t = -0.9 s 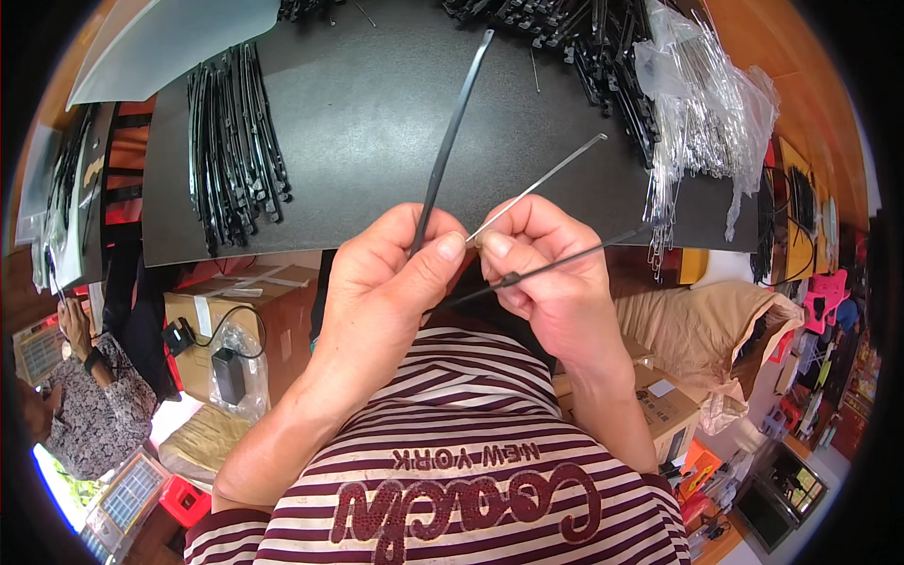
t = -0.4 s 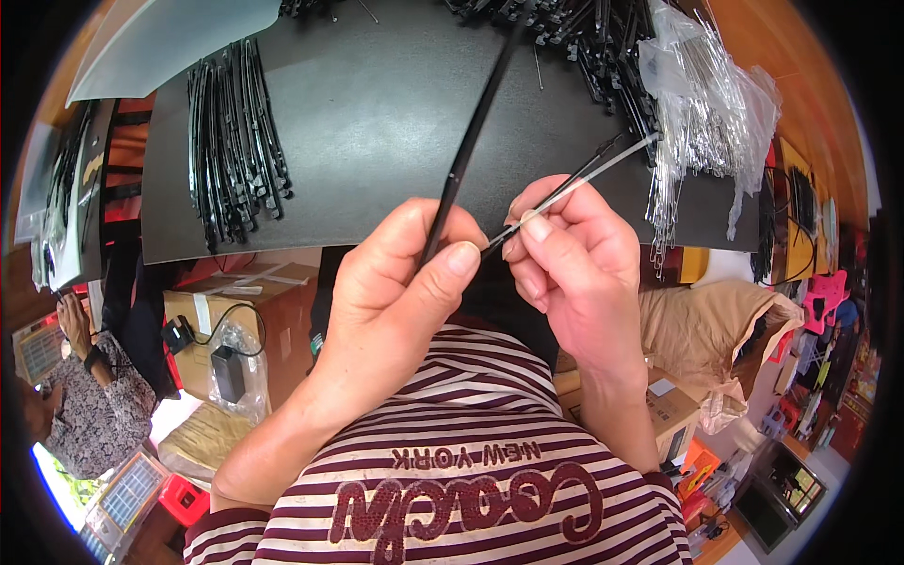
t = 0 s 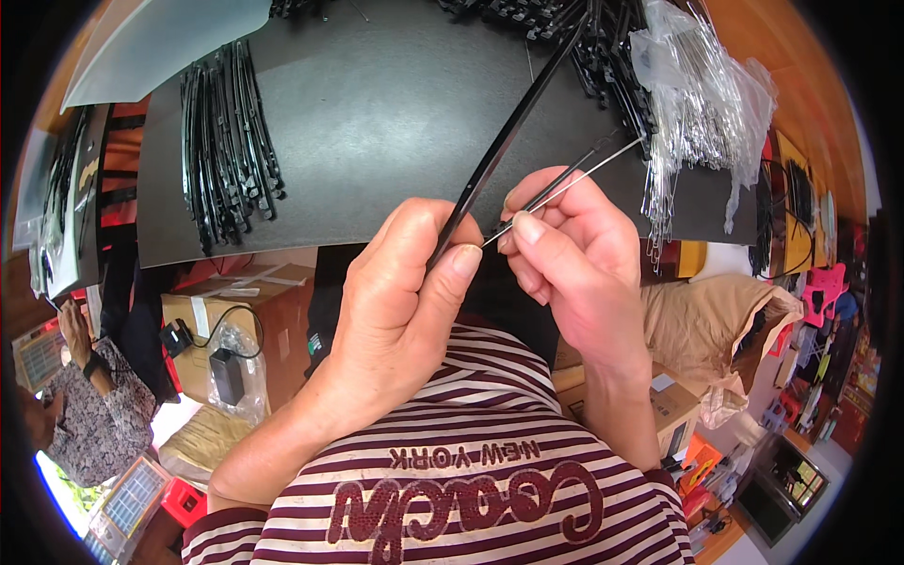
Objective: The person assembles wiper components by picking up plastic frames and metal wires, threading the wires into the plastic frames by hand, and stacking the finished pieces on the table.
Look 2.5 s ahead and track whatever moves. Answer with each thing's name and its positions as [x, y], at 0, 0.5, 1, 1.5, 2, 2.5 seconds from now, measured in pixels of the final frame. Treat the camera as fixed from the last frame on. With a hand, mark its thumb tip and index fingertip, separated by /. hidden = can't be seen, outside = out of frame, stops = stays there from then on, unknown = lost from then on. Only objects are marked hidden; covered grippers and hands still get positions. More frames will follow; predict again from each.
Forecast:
black plastic wiper frame: [477, 181] [505, 195] [480, 170] [212, 140] hidden hidden
thin silver metal wire: [562, 189] [564, 185] [509, 141] [212, 123] hidden hidden
bundle of assembled black wiper pieces: [226, 144] [226, 144] [226, 144] [226, 144] [226, 144] [161, 180]
left hand: [468, 256]/[466, 245] [483, 257]/[468, 250] [436, 257]/[440, 248] [188, 171]/[193, 180] [171, 155]/[141, 149] [174, 142]/[159, 162]
right hand: [521, 220]/[514, 202] [518, 222]/[518, 217] [461, 188]/[461, 212] [206, 115]/[239, 132] [244, 115]/[277, 104] [186, 177]/[194, 168]

